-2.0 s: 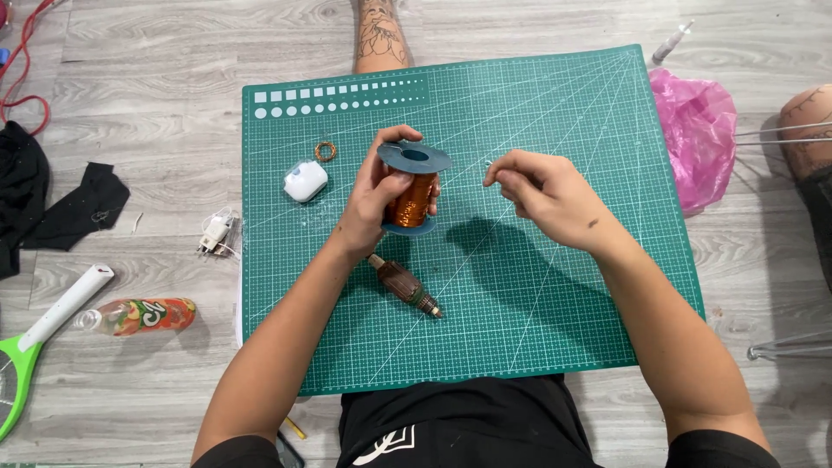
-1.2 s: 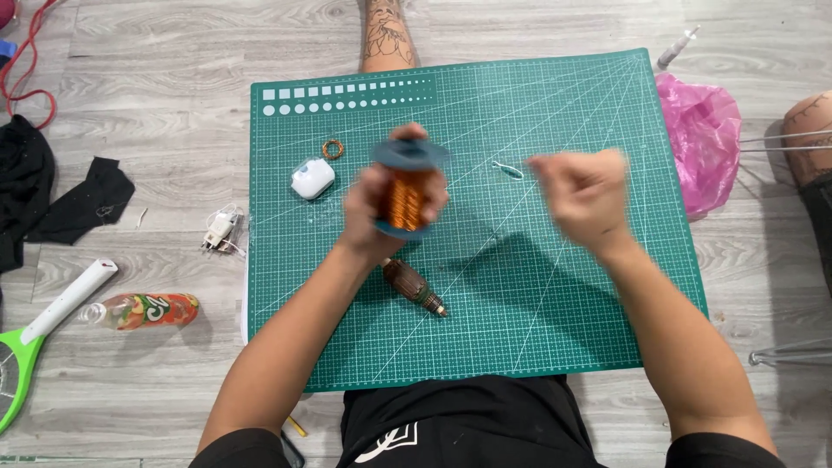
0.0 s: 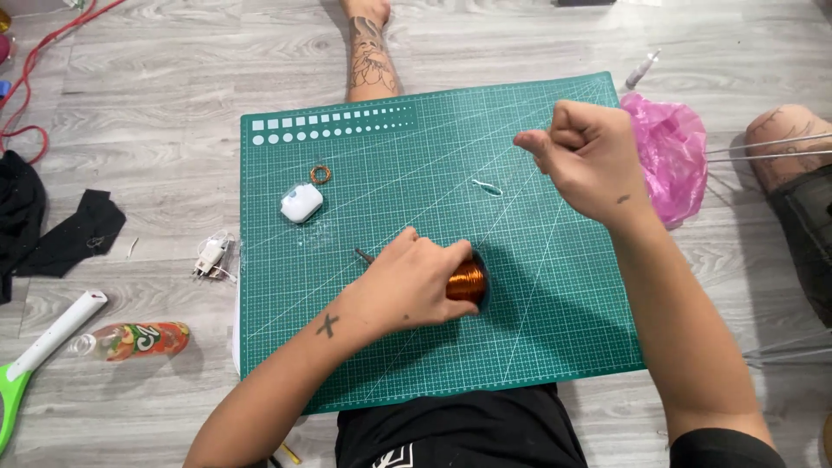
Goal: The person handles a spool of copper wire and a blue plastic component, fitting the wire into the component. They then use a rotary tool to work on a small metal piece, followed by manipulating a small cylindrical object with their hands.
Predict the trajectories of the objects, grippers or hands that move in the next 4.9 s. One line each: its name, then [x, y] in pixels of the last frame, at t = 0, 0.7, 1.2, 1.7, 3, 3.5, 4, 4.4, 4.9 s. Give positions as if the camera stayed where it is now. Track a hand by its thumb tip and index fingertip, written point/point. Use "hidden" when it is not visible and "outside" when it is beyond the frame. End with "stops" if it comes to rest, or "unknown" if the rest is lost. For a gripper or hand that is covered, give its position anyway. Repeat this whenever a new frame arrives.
blue spool of copper wire: [463, 279] [373, 157] [405, 307] [388, 132] [316, 167] [389, 174] [444, 203] [472, 138] [661, 104]
left hand: [470, 310]/[461, 264] [377, 142]/[388, 131] [406, 339]/[405, 296] [410, 147]/[369, 119] [304, 152]/[339, 136] [383, 158]/[411, 143] [459, 185]/[462, 185] [425, 141]/[447, 97] [325, 142]/[329, 148]
right hand: [516, 132]/[582, 162] [669, 156]/[701, 200] [769, 89]/[785, 105] outside/[810, 219] [717, 186]/[721, 191] [622, 167]/[650, 113] [480, 227]/[438, 164] [482, 192]/[488, 86] [630, 146]/[674, 69]

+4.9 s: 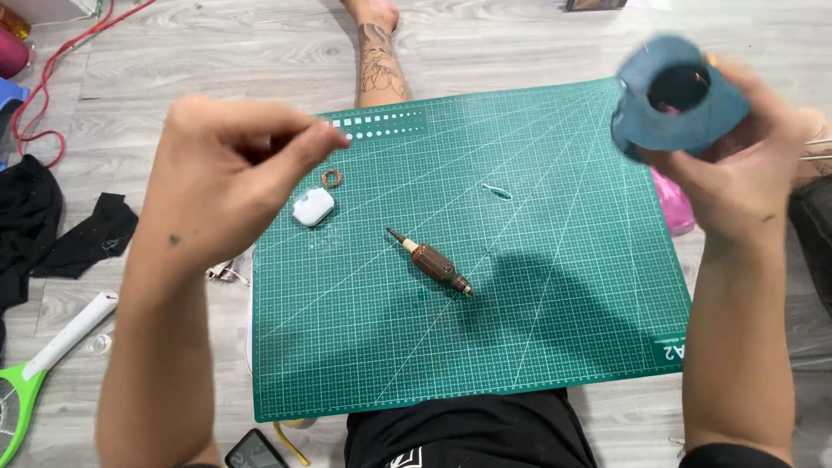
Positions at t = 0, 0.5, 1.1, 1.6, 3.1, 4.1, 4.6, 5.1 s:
blue spool of copper wire: [673, 107] [571, 174] [548, 175] [529, 195] [546, 181] [587, 160] [634, 142] [635, 140]
left hand: [341, 145]/[344, 150] [321, 233]/[319, 222] [502, 196]/[502, 172] [502, 201]/[500, 193] [475, 207]/[475, 182] [357, 230]/[344, 201] [187, 299]/[167, 261] [99, 343]/[77, 310]
right hand: [642, 149]/[687, 72] [565, 196]/[574, 161] [536, 204]/[550, 169] [510, 217]/[531, 186] [527, 207]/[538, 174] [567, 184]/[584, 151] [609, 162]/[633, 130] [610, 159]/[637, 127]

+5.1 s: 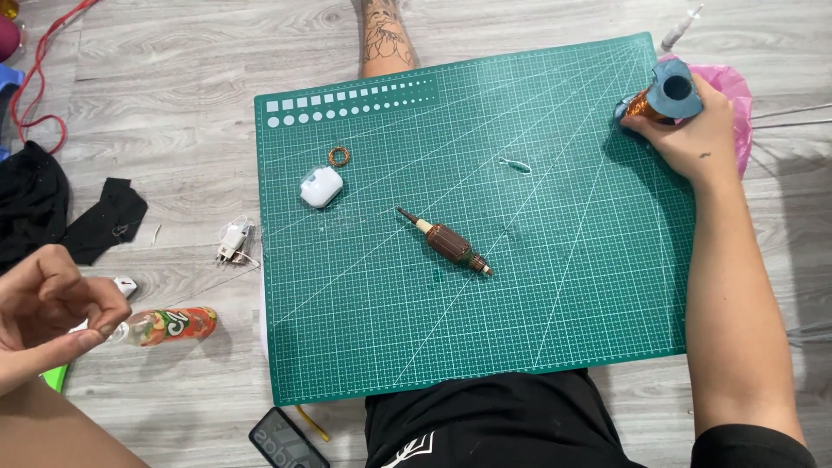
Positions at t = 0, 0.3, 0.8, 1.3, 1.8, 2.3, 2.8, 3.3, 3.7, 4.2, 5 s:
blue spool of copper wire: [654, 100] [651, 105] [649, 121] stops
green cutting mat: [480, 214] [480, 214] [480, 214] [480, 214] [480, 214] [480, 214] [483, 220] [485, 218] [468, 221] [458, 212] [465, 217]
left hand: [94, 335]/[65, 303] [135, 327]/[103, 296] [400, 307]/[378, 288] [455, 263]/[438, 247] [444, 250]/[428, 231] [309, 271]/[309, 251] [383, 345]/[356, 329] [316, 304]/[304, 292] [263, 299]/[268, 299] [249, 281]/[247, 270] [259, 262]/[242, 232]
right hand: [625, 123]/[656, 86] [632, 140]/[682, 55] [443, 326]/[431, 274] [490, 239]/[466, 242] [512, 205]/[479, 210] [647, 163]/[650, 152] [694, 250]/[696, 248] [689, 255]/[689, 250] [673, 255]/[671, 251] [658, 266]/[655, 262] [653, 230]/[660, 231]

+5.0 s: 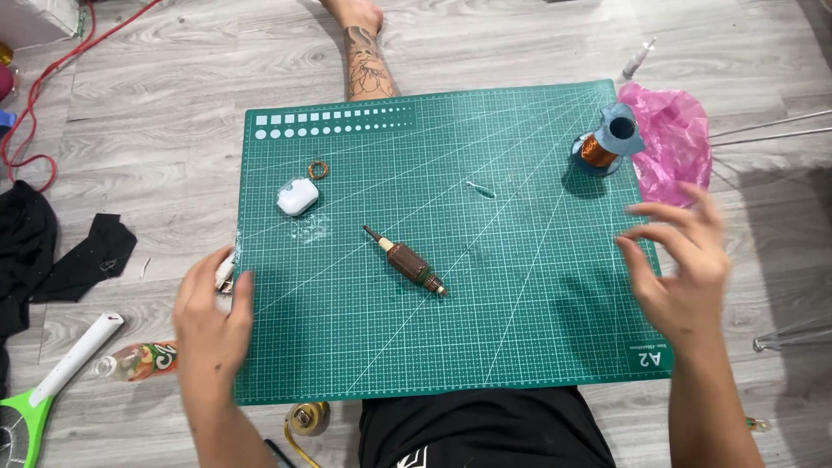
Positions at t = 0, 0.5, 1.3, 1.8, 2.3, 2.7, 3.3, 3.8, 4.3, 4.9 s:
brown-handled cylindrical tool: [408, 263] [408, 263] [408, 263] [408, 263] [408, 263] [408, 266] [418, 220] [434, 224] [437, 229] [450, 233]
left hand: [251, 279]/[236, 250] [448, 220]/[455, 199] [414, 201]/[418, 200] [438, 225]/[435, 222] [404, 222]/[413, 214] [394, 285]/[417, 254] [420, 234]/[412, 214] [438, 239]/[432, 212] [430, 246]/[433, 213] [450, 250]/[448, 225]
right hand: [618, 240]/[624, 241] [466, 196]/[460, 194] [469, 208]/[466, 197] [453, 221]/[444, 215] [466, 221]/[463, 216] [466, 227]/[459, 222] [480, 225]/[479, 218] [468, 224]/[469, 223] [465, 223]/[465, 221] [470, 217]/[468, 215]

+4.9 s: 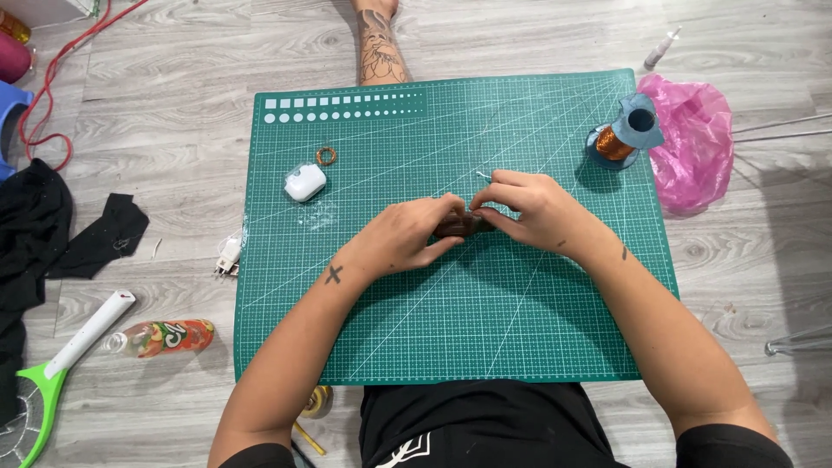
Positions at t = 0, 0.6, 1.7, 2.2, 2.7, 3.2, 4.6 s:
brown-handled cylindrical tool: [458, 224] [469, 226] [436, 180] [472, 233] [476, 241] [443, 204] [472, 229]
left hand: [458, 241]/[457, 215] [468, 240]/[468, 236] [427, 195]/[433, 195] [465, 238]/[476, 243] [469, 255]/[483, 252] [437, 217]/[451, 217] [464, 235]/[479, 237]
right hand: [479, 207]/[477, 205] [483, 202]/[479, 200] [465, 228]/[458, 227] [491, 206]/[482, 209] [497, 196]/[487, 203] [471, 221]/[463, 231] [487, 203]/[470, 202]

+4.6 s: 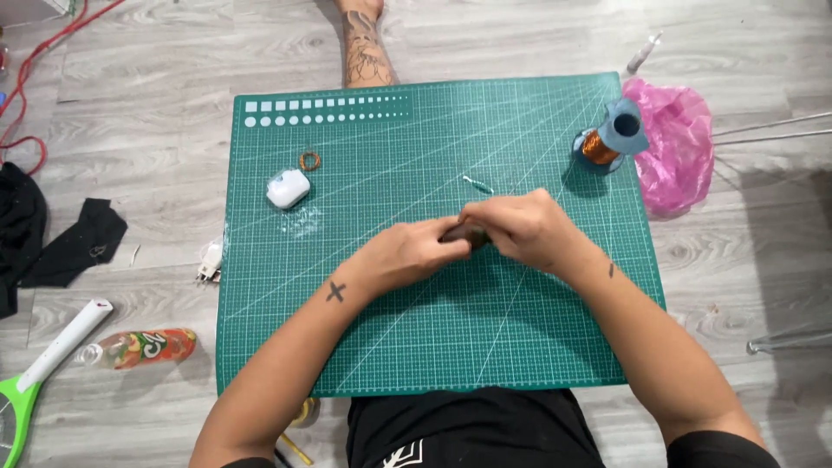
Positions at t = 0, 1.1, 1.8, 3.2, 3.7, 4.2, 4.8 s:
brown-handled cylindrical tool: [463, 234] [455, 230] [430, 202] [421, 200] [438, 208] [462, 246] [442, 209]
left hand: [454, 240]/[470, 242] [446, 242]/[463, 239] [433, 218]/[427, 191] [430, 213]/[425, 178] [437, 228]/[441, 197] [454, 262]/[462, 230] [451, 227]/[451, 191]
right hand: [477, 208]/[460, 207] [479, 214]/[458, 215] [463, 224]/[454, 227] [464, 224]/[463, 227] [466, 213]/[458, 215] [480, 197]/[475, 204] [499, 193]/[485, 186]

